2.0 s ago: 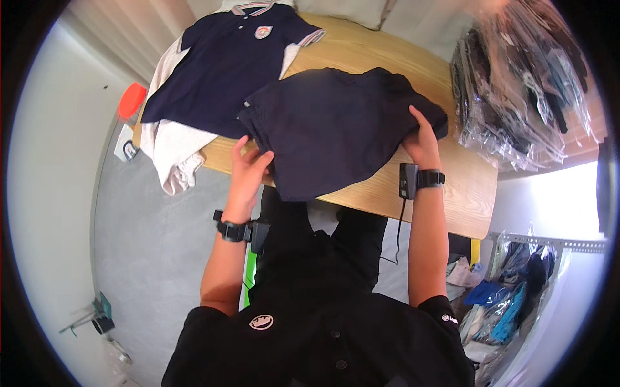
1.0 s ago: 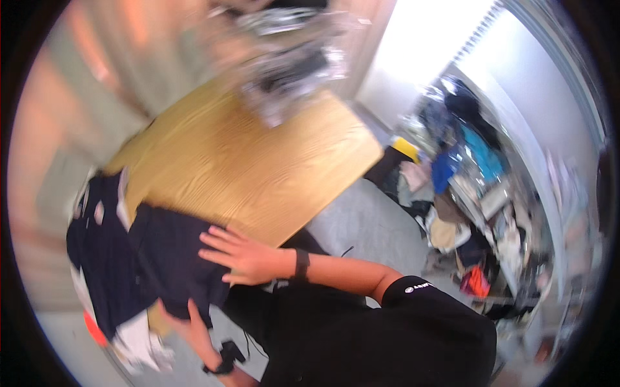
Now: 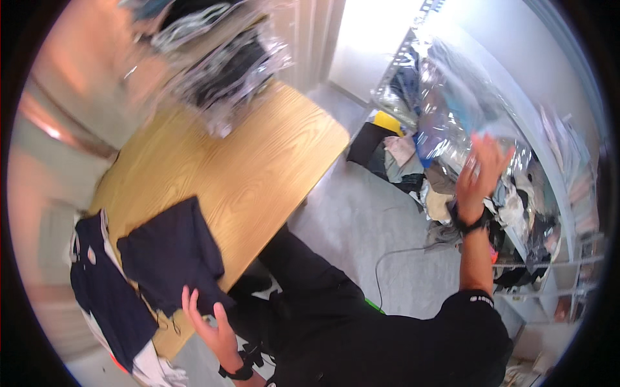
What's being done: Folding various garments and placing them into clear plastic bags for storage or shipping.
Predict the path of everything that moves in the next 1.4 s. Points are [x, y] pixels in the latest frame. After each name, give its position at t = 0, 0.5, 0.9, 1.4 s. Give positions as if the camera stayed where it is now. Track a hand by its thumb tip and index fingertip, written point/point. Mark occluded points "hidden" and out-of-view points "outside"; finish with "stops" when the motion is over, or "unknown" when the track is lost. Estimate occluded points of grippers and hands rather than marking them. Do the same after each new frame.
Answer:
dark navy shorts: [174, 256] [165, 274] [192, 238] [212, 250]
clear plastic bag: [460, 106] [176, 266] [135, 271] [156, 289]
left hand: [219, 304]/[200, 290] [178, 333]/[156, 324] [85, 308]/[77, 304] [281, 302]/[253, 278]
right hand: [473, 152]/[473, 139] [243, 329]/[221, 326] [189, 200]/[190, 162] [262, 214]/[256, 219]

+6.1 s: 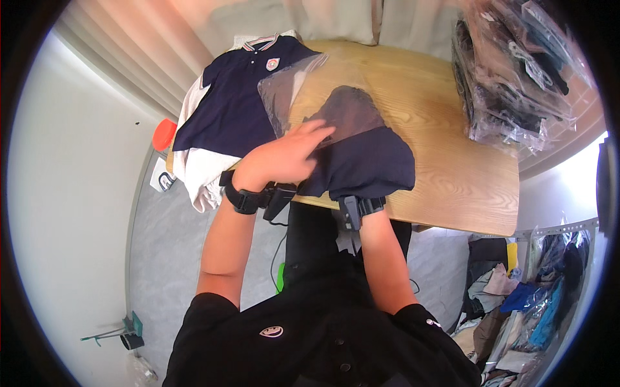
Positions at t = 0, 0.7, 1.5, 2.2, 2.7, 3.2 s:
dark navy shorts: hidden [361, 123] [371, 123] [354, 112] [412, 108] [405, 99]
clear plastic bag: [320, 102] [371, 98] [359, 98] [343, 113] [407, 110] [406, 105]
left hand: [315, 154]/[336, 125] [382, 185]/[403, 167] [333, 145]/[321, 126] [324, 185]/[315, 153] [369, 150]/[352, 123] [280, 157]/[274, 135]

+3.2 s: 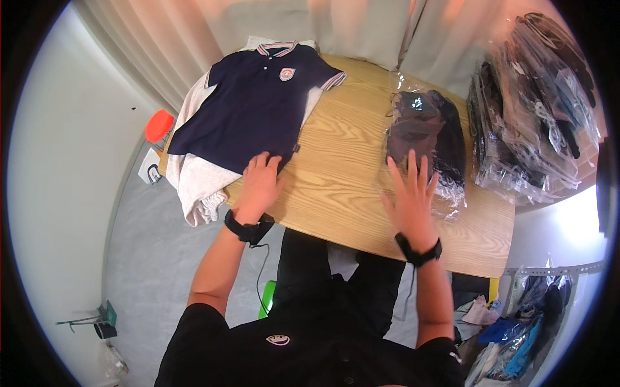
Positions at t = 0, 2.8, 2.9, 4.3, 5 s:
navy polo shirt with striped trim: [254, 108] [456, 235] [456, 234] [377, 235] [329, 205]
left hand: [284, 176]/[281, 152] [340, 262]/[352, 265] [342, 253]/[364, 261] [298, 280]/[310, 256] [249, 235]/[234, 210]
right hand: [393, 190]/[401, 159] [500, 268]/[496, 228] [504, 259]/[502, 218] [415, 227]/[428, 199] [394, 185]/[410, 163]

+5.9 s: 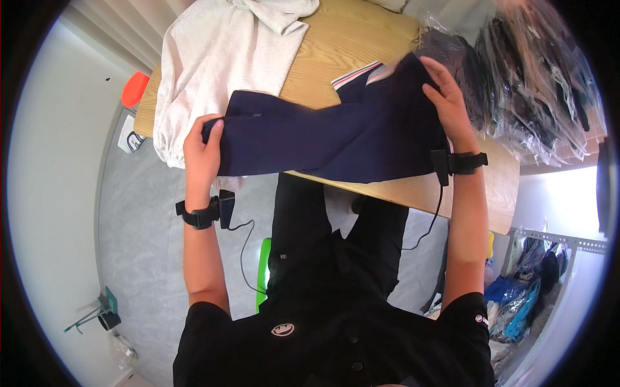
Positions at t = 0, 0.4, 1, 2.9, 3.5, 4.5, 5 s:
navy polo shirt with striped trim: [329, 135] [330, 133] [326, 132] [334, 132] [287, 132] [307, 130] [299, 135]
left hand: [223, 122]/[221, 116] [231, 120]/[225, 106] [234, 134]/[216, 111] [239, 143]/[235, 122] [250, 164]/[227, 139] [314, 113]/[313, 77] [310, 92]/[290, 94]
right hand: [425, 87]/[425, 61] [411, 89]/[414, 72] [417, 97]/[427, 78] [355, 151]/[368, 115] [312, 119]/[307, 88] [343, 161]/[356, 142] [341, 149]/[358, 114]

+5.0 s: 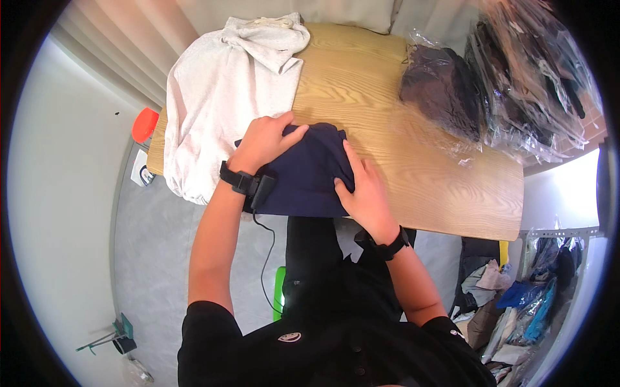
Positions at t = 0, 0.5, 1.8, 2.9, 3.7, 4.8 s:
navy polo shirt with striped trim: [300, 172] [325, 164] [324, 153] [333, 152] [398, 211] [354, 240]
clear plastic bag: hidden hidden [566, 279] [256, 95] [295, 99] [383, 121]
left hand: [308, 129]/[290, 132] [326, 129]/[318, 129] [293, 156]/[275, 125] [190, 89]/[180, 79] [310, 125]/[308, 107] [387, 163]/[394, 156]
right hand: [342, 180]/[354, 145] [361, 160]/[374, 139] [565, 305]/[572, 298] [362, 160]/[358, 155] [448, 210]/[429, 193] [382, 230]/[348, 223]

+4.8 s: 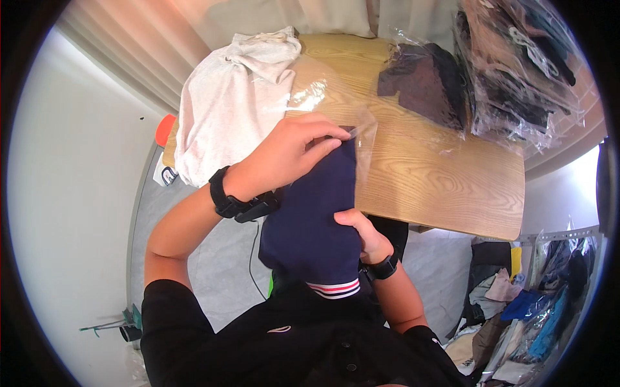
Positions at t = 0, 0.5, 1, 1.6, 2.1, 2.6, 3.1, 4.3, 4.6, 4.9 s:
navy polo shirt with striped trim: [315, 218] [336, 139] [342, 103] [430, 63] [426, 85] [426, 77] [426, 77] hidden hidden hidden
clear plastic bag: [325, 106] [336, 95] [332, 102] [418, 85] [424, 102] [415, 94] [415, 94] hidden hidden hidden
light grey sweatpants: [232, 106] [232, 106] [232, 106] [232, 106] [232, 106] [233, 102] [222, 116] [248, 80] [250, 69] [283, 101]
left hand: [337, 145]/[345, 138] [339, 184]/[359, 164] [307, 160]/[319, 148] [353, 106]/[355, 91] [390, 149]/[401, 119] [288, 154]/[279, 129] [265, 198]/[262, 175] [216, 144]/[209, 123] [210, 113]/[207, 100] [205, 186]/[217, 193]
right hand: [339, 209]/[314, 204] [378, 148]/[360, 144] [355, 102]/[348, 91] [441, 98]/[429, 91] [431, 138]/[433, 127] [422, 211]/[419, 193] [329, 183]/[312, 164] [368, 89]/[386, 76] [371, 102]/[387, 95] [377, 86]/[391, 71]

